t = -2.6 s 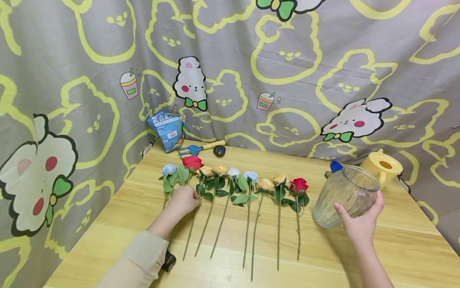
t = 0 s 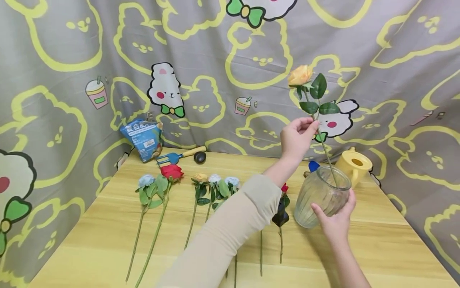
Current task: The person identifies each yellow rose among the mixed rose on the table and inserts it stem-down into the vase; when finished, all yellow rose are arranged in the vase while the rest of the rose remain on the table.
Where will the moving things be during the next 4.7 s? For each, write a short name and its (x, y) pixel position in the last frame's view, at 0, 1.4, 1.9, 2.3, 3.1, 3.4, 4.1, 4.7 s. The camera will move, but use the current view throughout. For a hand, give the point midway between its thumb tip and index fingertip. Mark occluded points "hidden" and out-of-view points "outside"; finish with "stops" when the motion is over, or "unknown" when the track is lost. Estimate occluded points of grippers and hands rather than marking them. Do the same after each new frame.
yellow rose: (316, 125) (321, 161) (325, 164) stops
left hand: (320, 121) (320, 161) (283, 163) (273, 164) (222, 174) (201, 186) (197, 206) (194, 204)

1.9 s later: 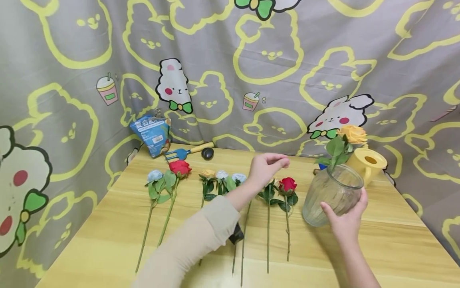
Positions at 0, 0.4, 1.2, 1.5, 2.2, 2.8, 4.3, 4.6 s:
yellow rose: (204, 199) (204, 199) (204, 199) (204, 199) (196, 208) (196, 206) (246, 143) (273, 124)
left hand: (291, 160) (281, 161) (229, 171) (208, 183) (204, 202) (201, 200) (254, 131) (279, 114)

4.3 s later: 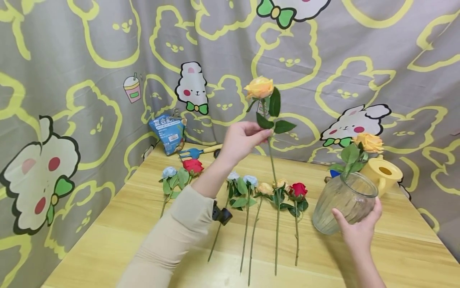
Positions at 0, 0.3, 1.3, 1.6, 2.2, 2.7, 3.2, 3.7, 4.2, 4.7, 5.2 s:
yellow rose: (270, 141) (295, 125) (351, 129) (355, 146) (358, 163) (355, 170) (360, 178) stops
yellow rose: (257, 219) (257, 219) (257, 219) (257, 219) (257, 219) (257, 219) (257, 219) (257, 219) (257, 219) (267, 212) (267, 210)
left hand: (272, 133) (297, 118) (350, 130) (352, 149) (351, 170) (345, 170) (282, 159) (263, 196) (259, 208) (262, 210) (263, 205)

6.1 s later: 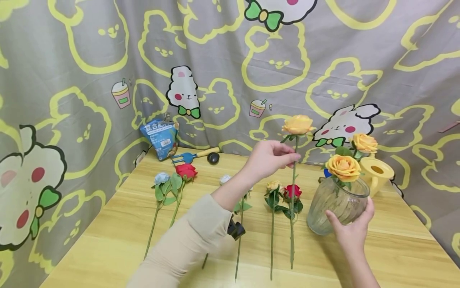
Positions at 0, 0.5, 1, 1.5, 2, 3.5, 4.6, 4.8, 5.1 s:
yellow rose: (294, 176) (338, 178) (330, 118) (328, 124) (326, 136) (337, 166) (332, 159) stops
left hand: (301, 157) (343, 153) (329, 98) (325, 103) (325, 119) (338, 165) (265, 206) (270, 211) (277, 216)

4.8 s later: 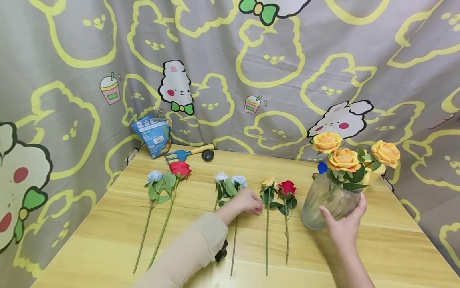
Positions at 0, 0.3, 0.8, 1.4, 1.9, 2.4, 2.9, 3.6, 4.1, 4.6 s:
yellow rose: (267, 216) (267, 216) (267, 211) (266, 203) (286, 167) (310, 125) (320, 114) (324, 128) (328, 146) (337, 160)
left hand: (265, 208) (272, 213) (272, 212) (271, 201) (286, 160) (315, 126) (323, 109) (326, 125) (330, 149) (336, 168)

